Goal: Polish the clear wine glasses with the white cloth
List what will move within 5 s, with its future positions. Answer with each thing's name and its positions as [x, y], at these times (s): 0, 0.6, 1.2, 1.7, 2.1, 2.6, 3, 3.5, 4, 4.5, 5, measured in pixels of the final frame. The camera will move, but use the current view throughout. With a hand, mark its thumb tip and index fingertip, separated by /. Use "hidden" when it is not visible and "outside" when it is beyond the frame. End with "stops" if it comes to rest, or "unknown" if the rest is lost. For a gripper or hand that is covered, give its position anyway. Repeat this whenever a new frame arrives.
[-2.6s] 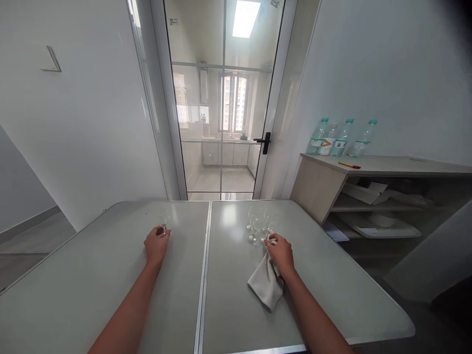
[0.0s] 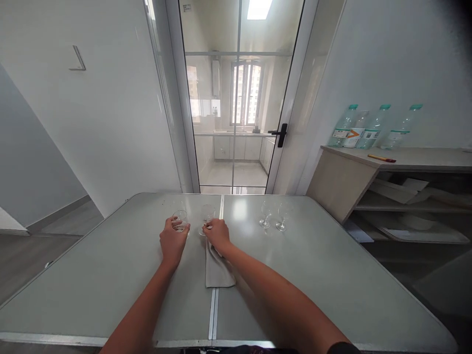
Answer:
white cloth: [218, 267] [204, 255] [279, 270] [278, 252] [272, 264] [224, 272] [215, 270] [234, 274] [251, 249] [254, 234] [251, 235]
clear wine glass: [181, 222] [170, 220] [171, 229] stops
clear wine glass: [209, 220] [193, 215] stops
clear wine glass: [265, 213] [265, 213] [265, 213] [265, 214] [225, 230] [181, 235] [176, 235] stops
clear wine glass: [282, 216] [282, 216] [282, 216] [281, 216] [260, 220] [203, 228] [194, 226] [194, 231] [194, 231] [194, 225] [230, 227]
left hand: [188, 224]/[179, 218] [178, 227]/[167, 217] [232, 231]/[232, 226] [274, 222]/[268, 212] [231, 228]/[229, 224] [188, 238]/[187, 236] [181, 237]/[178, 235] [164, 243]/[161, 238] [200, 247]/[192, 237] [201, 225]/[195, 225] [230, 228]/[226, 219]
right hand: [205, 228]/[206, 226] [194, 224]/[195, 220] [279, 237]/[284, 239] [278, 221]/[279, 221] [255, 221]/[252, 223] [200, 237]/[200, 237] [193, 238]/[193, 236] [244, 253]/[241, 243] [259, 232]/[259, 232] [265, 224]/[267, 227] unknown

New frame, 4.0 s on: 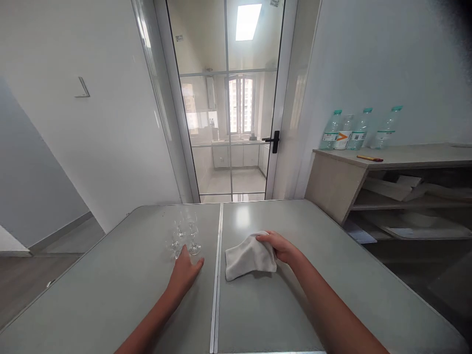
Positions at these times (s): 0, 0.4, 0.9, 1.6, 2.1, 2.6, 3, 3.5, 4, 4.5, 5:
white cloth: [251, 257] [253, 241] [249, 242] [243, 244] [243, 244] [242, 246] [240, 250] [243, 243] [242, 249] [244, 245] [246, 237]
clear wine glass: [194, 241] [193, 235] [228, 235] [235, 240] [235, 246] [233, 254] [236, 250] [235, 253] [237, 250] [239, 246] [237, 245]
left hand: [200, 257]/[192, 248] [200, 235]/[194, 235] [228, 236]/[225, 228] [232, 246]/[230, 229] [233, 254]/[232, 239] [237, 254]/[234, 262] [235, 259]/[235, 244] [235, 253]/[235, 257] [240, 257]/[238, 260] [239, 257]/[238, 240] [239, 249]/[239, 243]
right hand: [257, 239]/[257, 239] [262, 230]/[265, 233] unknown

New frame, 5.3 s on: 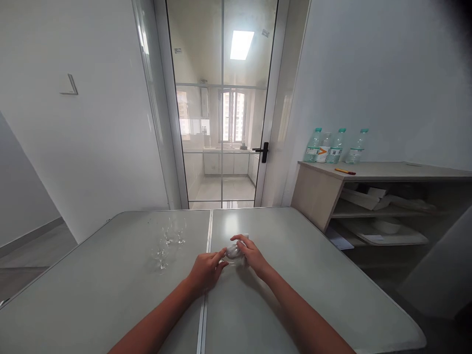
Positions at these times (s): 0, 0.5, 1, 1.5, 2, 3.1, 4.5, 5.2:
white cloth: [236, 251] [237, 250] [236, 251] [236, 252] [224, 253] [228, 241] [228, 267] [226, 267]
clear wine glass: [230, 253] [230, 256] [228, 247] [225, 249] [224, 259] [218, 252] [221, 250] [217, 254]
left hand: [225, 264]/[228, 252] [228, 259]/[230, 257] [225, 256]/[224, 245] [224, 252]/[216, 252] [230, 268]/[227, 263] [218, 249]/[214, 245] [223, 254]/[214, 252] [221, 258]/[221, 244]

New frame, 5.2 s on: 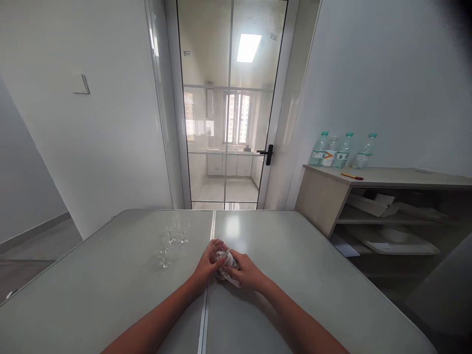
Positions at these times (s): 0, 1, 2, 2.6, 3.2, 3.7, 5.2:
white cloth: [228, 267] [227, 294] [240, 253] [243, 256] [231, 289] [242, 243] [254, 287]
left hand: [224, 259]/[223, 244] [217, 261]/[224, 246] [229, 270]/[223, 246] [231, 274]/[228, 254] [221, 277]/[224, 250] [224, 260]/[219, 241] [224, 255]/[217, 237]
right hand: [224, 267]/[223, 263] [230, 259]/[232, 269] [237, 249]/[238, 250] [238, 251]/[238, 252] [235, 273]/[238, 277] [250, 236]/[249, 243] [238, 258]/[233, 244]

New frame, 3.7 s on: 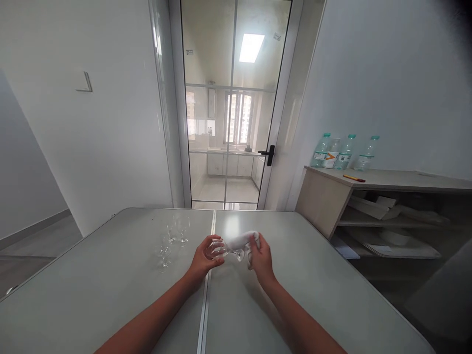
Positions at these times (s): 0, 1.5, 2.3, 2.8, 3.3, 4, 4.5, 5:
white cloth: [243, 243] [253, 287] [264, 268] [266, 267] [267, 268] [267, 269] [269, 271] [289, 294]
clear wine glass: [184, 231] [184, 231] [184, 231] [184, 231] [184, 231] [183, 229] [186, 231] [204, 237]
clear wine glass: [222, 250] [224, 250] [262, 239] stops
left hand: [224, 259]/[219, 240] [224, 254]/[217, 237] [214, 243]/[212, 238] [200, 239]/[191, 236] [193, 238]/[182, 233] [189, 234]/[186, 232] [195, 232]/[194, 237] [212, 239]/[212, 243]
right hand: [251, 236]/[249, 243] [238, 257]/[233, 244] [261, 246]/[261, 251] [265, 245]/[265, 247] [266, 247]/[264, 246] [266, 248]/[263, 246] [263, 250]/[268, 248] [272, 289]/[262, 276]

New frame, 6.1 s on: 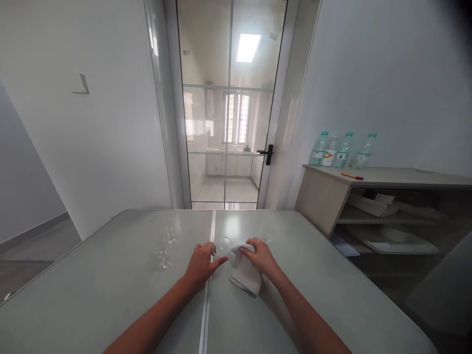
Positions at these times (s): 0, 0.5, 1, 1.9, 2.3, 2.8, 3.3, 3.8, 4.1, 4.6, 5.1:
white cloth: [246, 270] [236, 252] [230, 266] [233, 258] [235, 258] [234, 267] [237, 258] [233, 269] [239, 259] [236, 264] [233, 263]
clear wine glass: [222, 248] [224, 255] [225, 265] [226, 259] [228, 259] [225, 269] [229, 259] [229, 259] [230, 259] [228, 264] [226, 264]
left hand: [227, 256]/[215, 258] [229, 265]/[219, 259] [230, 280]/[222, 268] [229, 272]/[225, 260] [226, 271]/[227, 259] [229, 262]/[221, 278] [229, 269]/[228, 256] unknown
right hand: [243, 248]/[246, 253] [237, 246]/[236, 244] [233, 271]/[222, 252] [239, 252]/[230, 246] [239, 251]/[232, 248] [239, 261]/[229, 258] [239, 246]/[234, 245] [240, 260]/[232, 263] [241, 245]/[238, 242] [239, 255]/[232, 257] [236, 253]/[230, 252]

